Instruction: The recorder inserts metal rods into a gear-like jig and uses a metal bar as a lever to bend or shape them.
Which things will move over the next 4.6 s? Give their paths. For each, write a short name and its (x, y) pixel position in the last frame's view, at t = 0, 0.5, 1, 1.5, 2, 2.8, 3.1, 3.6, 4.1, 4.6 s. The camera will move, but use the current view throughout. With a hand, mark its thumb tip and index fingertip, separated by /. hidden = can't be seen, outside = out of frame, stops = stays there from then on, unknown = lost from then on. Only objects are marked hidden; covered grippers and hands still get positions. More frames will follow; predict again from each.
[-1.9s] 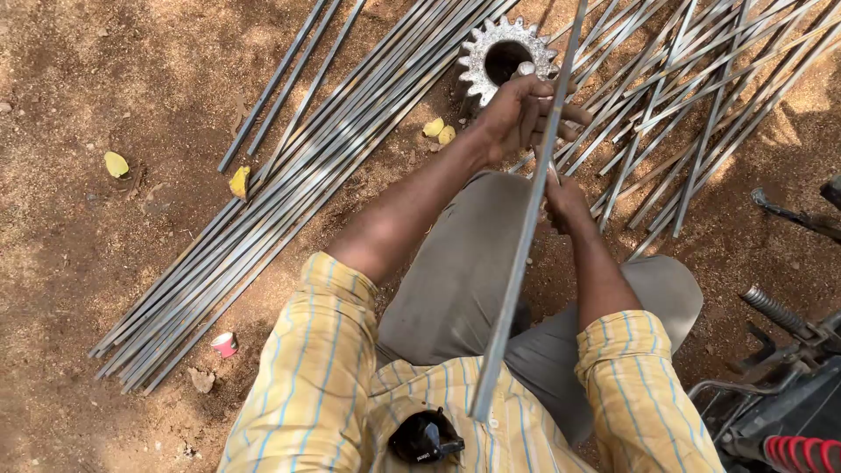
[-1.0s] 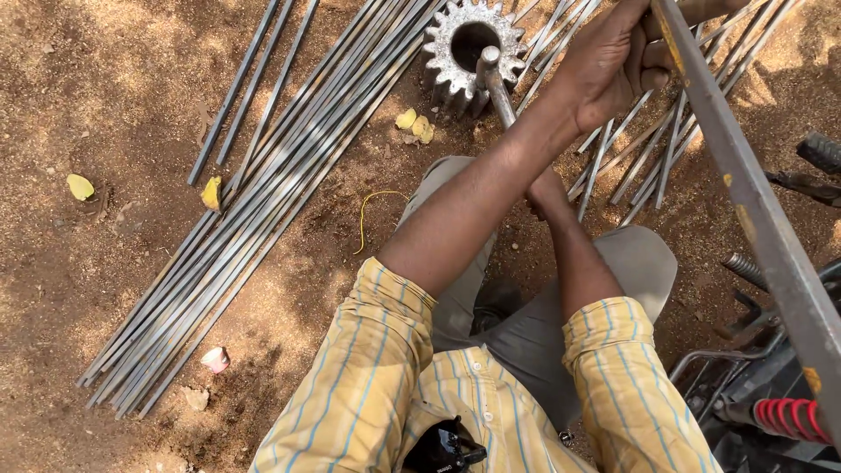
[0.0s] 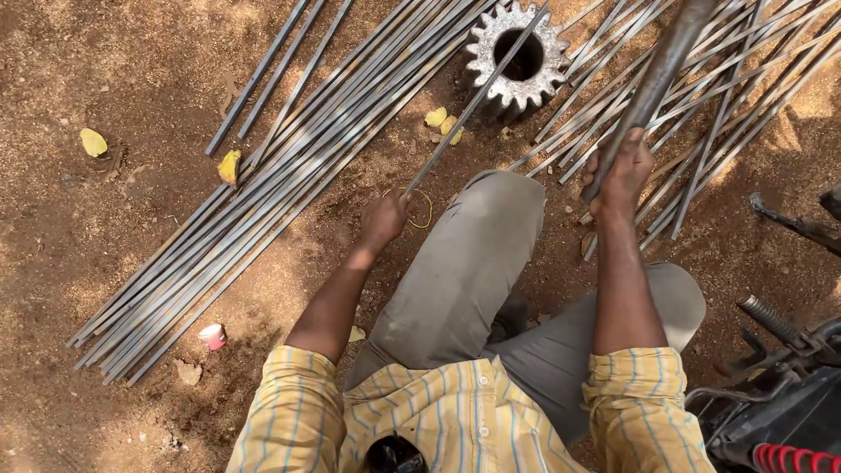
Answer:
square steel rod: (484, 89) (400, 188) (396, 200) (472, 101) (565, 68) outside outside (671, 57) (494, 88) (489, 92)
metal-handled hammer: (657, 76) (541, 88) (597, 67) (541, 120) (542, 131) (539, 129) (541, 128) (536, 112) (646, 82) (571, 81)
left hand: (410, 196)/(403, 199) (356, 248)/(344, 244) (326, 291)/(317, 289) (420, 186)/(414, 183) (522, 145)/(535, 140) (837, 82)/outside outside (647, 84)/(659, 140) (415, 216)/(419, 220) (412, 213)/(410, 215)
right hand: (636, 125)/(606, 139) (557, 137)/(552, 156) (590, 119)/(581, 130) (551, 179)/(546, 189) (550, 181)/(540, 195) (545, 174)/(536, 197) (545, 172)/(541, 196) (553, 175)/(545, 184) (621, 149)/(586, 163) (563, 144)/(554, 158)

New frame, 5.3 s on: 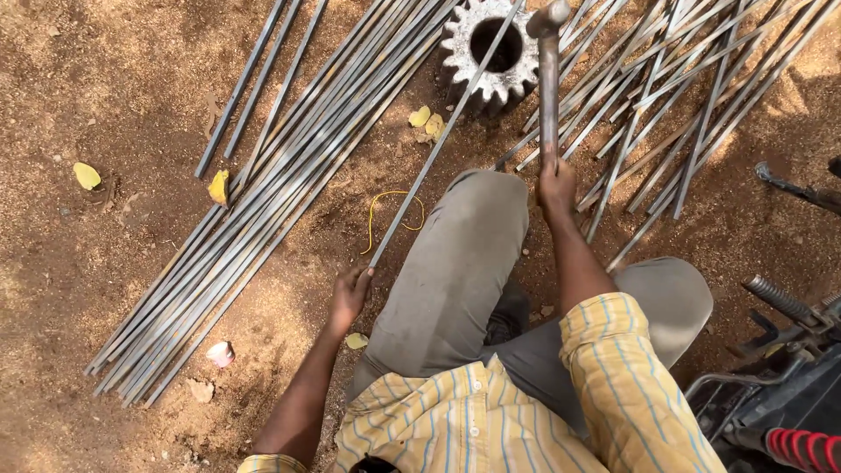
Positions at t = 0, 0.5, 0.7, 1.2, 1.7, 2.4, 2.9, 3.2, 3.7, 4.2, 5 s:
square steel rod: (447, 129) (601, 83) (746, 89) (811, 102) (808, 92) (823, 49) (536, 77) (452, 109) (464, 81) (414, 169) (365, 223)
metal-handled hammer: (548, 92) (536, 112) (536, 113) (535, 121) (534, 120) (530, 113) (533, 128) (531, 121) (534, 137) (555, 112) (598, 33)
left hand: (370, 270)/(375, 278) (586, 207)/(581, 223) (749, 174)/(784, 183) (770, 184)/(827, 157) (769, 160)/outside (795, 123)/outside (485, 139)/(529, 175) (379, 264)/(377, 257) (425, 135)/(436, 153) (391, 203)/(393, 203) (345, 261)/(344, 255)
right hand: (550, 156)/(539, 168) (574, 189)/(565, 188) (549, 196)/(548, 177) (537, 178)/(532, 198) (539, 178)/(537, 207) (536, 167)/(529, 192) (541, 181)/(534, 201) (540, 181)/(533, 192) (547, 189)/(538, 209) (564, 170)/(541, 193) (584, 76)/(562, 96)

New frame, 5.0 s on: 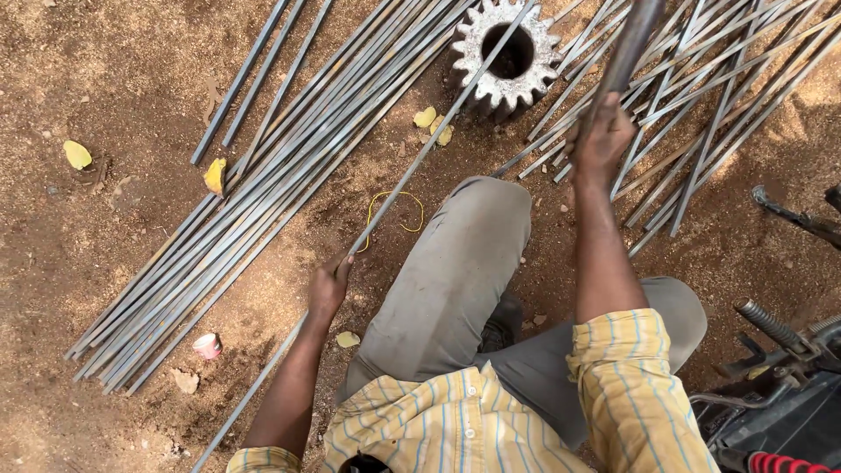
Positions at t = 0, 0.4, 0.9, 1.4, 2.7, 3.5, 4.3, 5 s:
square steel rod: (374, 223) (362, 241) (377, 220) (369, 231) (578, 73) outside outside (557, 83)
metal-handled hammer: (628, 55) (533, 88) (557, 120) (589, 51) (556, 136) (553, 122) (560, 127) (561, 161)
left hand: (351, 260)/(351, 254) (329, 293)/(329, 288) (323, 304)/(322, 298) (306, 332)/(305, 328) (539, 148)/(580, 130) (797, 89)/outside (808, 100)/outside (536, 56)/(591, 85)
right hand: (611, 95)/(585, 113) (550, 142)/(551, 158) (558, 172)/(541, 190) (572, 97)/(566, 104) (553, 168)/(562, 169) (552, 193)/(563, 194) (562, 221)/(569, 231) (561, 194)/(565, 211)

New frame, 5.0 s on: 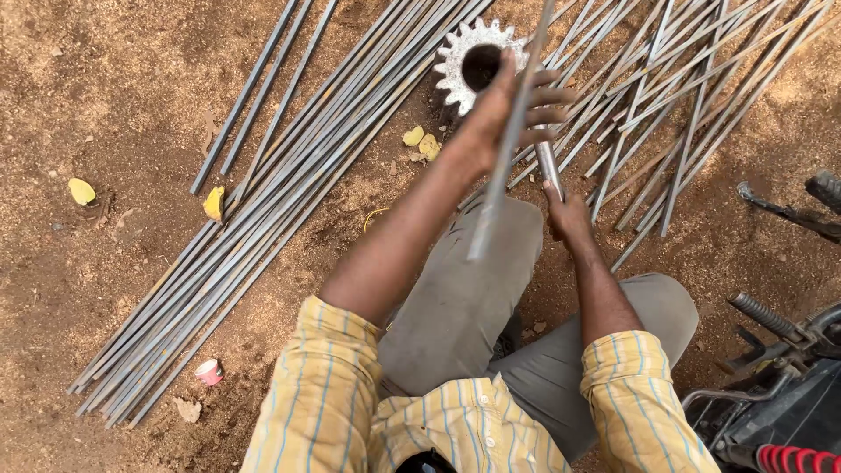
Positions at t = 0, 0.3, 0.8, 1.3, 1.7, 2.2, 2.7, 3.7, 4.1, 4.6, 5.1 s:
square steel rod: (528, 76) (477, 71) (440, 145) (442, 147) (435, 128) (693, 118) (751, 112) (429, 141) (413, 184) (439, 159) (441, 157)
metal-handled hammer: (545, 155) (541, 127) (577, 82) (539, 96) (529, 121) (531, 117) (532, 121) (530, 128) (525, 130) (521, 130) (607, 81)
left hand: (505, 52)/(561, 76) (423, 181)/(423, 204) (365, 290)/(361, 311) (354, 310)/(352, 331) (390, 209)/(396, 230) (671, 175)/(710, 52) (716, 130)/(778, 134) (373, 235)/(377, 255) (315, 372)/(301, 377) (364, 280)/(358, 286) (343, 294)/(342, 311)
right hand: (548, 187)/(555, 203) (552, 182)/(549, 202) (575, 140)/(558, 158) (536, 165)/(538, 170) (537, 174)/(543, 188) (541, 174)/(552, 189) (533, 173)/(553, 203) (536, 181)/(535, 199) (532, 182)/(533, 199) (530, 180)/(523, 195) (584, 136)/(565, 140)

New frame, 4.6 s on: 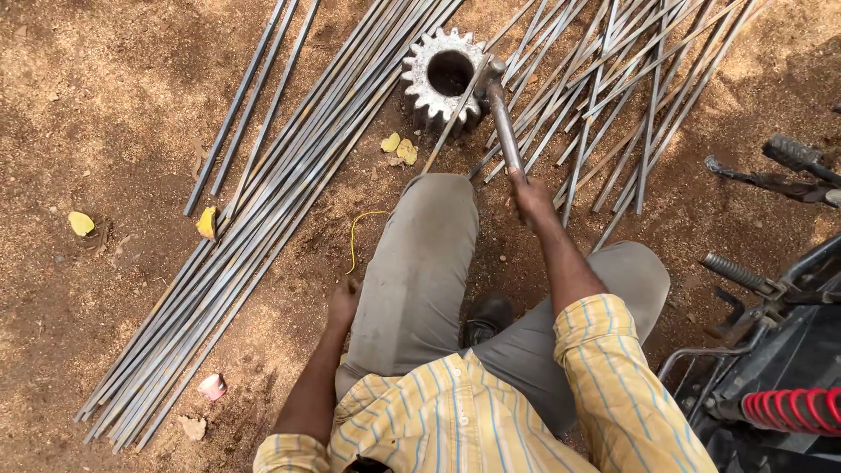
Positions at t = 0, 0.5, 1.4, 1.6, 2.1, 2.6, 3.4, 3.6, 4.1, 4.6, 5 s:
square steel rod: (428, 164) (430, 161) (339, 253) (276, 208) (53, 191) (292, 244) (360, 243) (357, 245) (338, 260) (349, 250) (373, 219)
metal-handled hammer: (503, 129) (576, 73) (514, 105) (510, 111) (510, 114) (510, 118) (518, 127) (565, 82) (519, 89) (522, 76) (528, 107)
left hand: (364, 286)/(358, 293) (343, 299)/(343, 316) (317, 295)/(314, 310) (270, 237)/(263, 256) outside/(11, 236) (256, 268)/(290, 234) (335, 270)/(335, 292) (324, 285)/(324, 298) (302, 310)/(301, 335) (308, 317)/(297, 316) (363, 245)/(359, 253)
right hand: (515, 174)/(511, 190) (560, 124)/(544, 132) (528, 159)/(523, 170) (523, 163)/(522, 174) (521, 164)/(521, 178) (522, 171)/(524, 182) (530, 170)/(518, 180) (561, 135)/(544, 149) (530, 142)/(543, 137) (542, 115)/(555, 106) (538, 163)/(543, 163)

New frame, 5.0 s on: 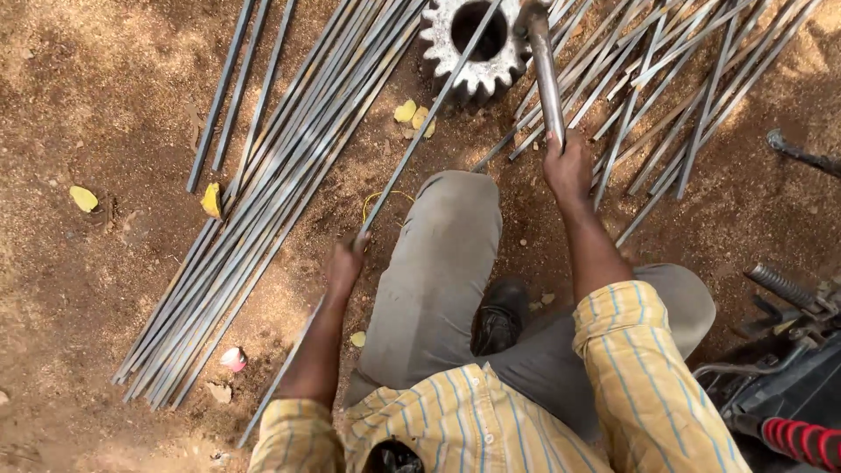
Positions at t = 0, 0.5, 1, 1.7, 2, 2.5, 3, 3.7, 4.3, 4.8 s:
square steel rod: (377, 206) (440, 148) (432, 72) (419, 72) (505, 103) (803, 78) (833, 74) (744, 23) (486, 64) (491, 59)
metal-handled hammer: (547, 79) (544, 108) (513, 140) (504, 151) (499, 160) (503, 154) (504, 159) (491, 156) (567, 83) (539, 92)
left hand: (367, 235)/(364, 242) (424, 205)/(412, 181) (376, 158)/(382, 174) (365, 148)/(372, 171) (461, 139)/(496, 154) (737, 97)/(780, 88) (772, 65)/(829, 61) (705, 71)/(768, 75) (439, 179)/(437, 187) (443, 168)/(439, 176)
right hand: (556, 144)/(562, 142) (554, 145)/(567, 144) (518, 174)/(528, 158) (513, 186)/(515, 173) (508, 180)/(510, 165) (510, 180)/(511, 169) (518, 179)/(520, 169) (521, 184)/(514, 176) (560, 137)/(552, 133) (543, 123)/(555, 115)

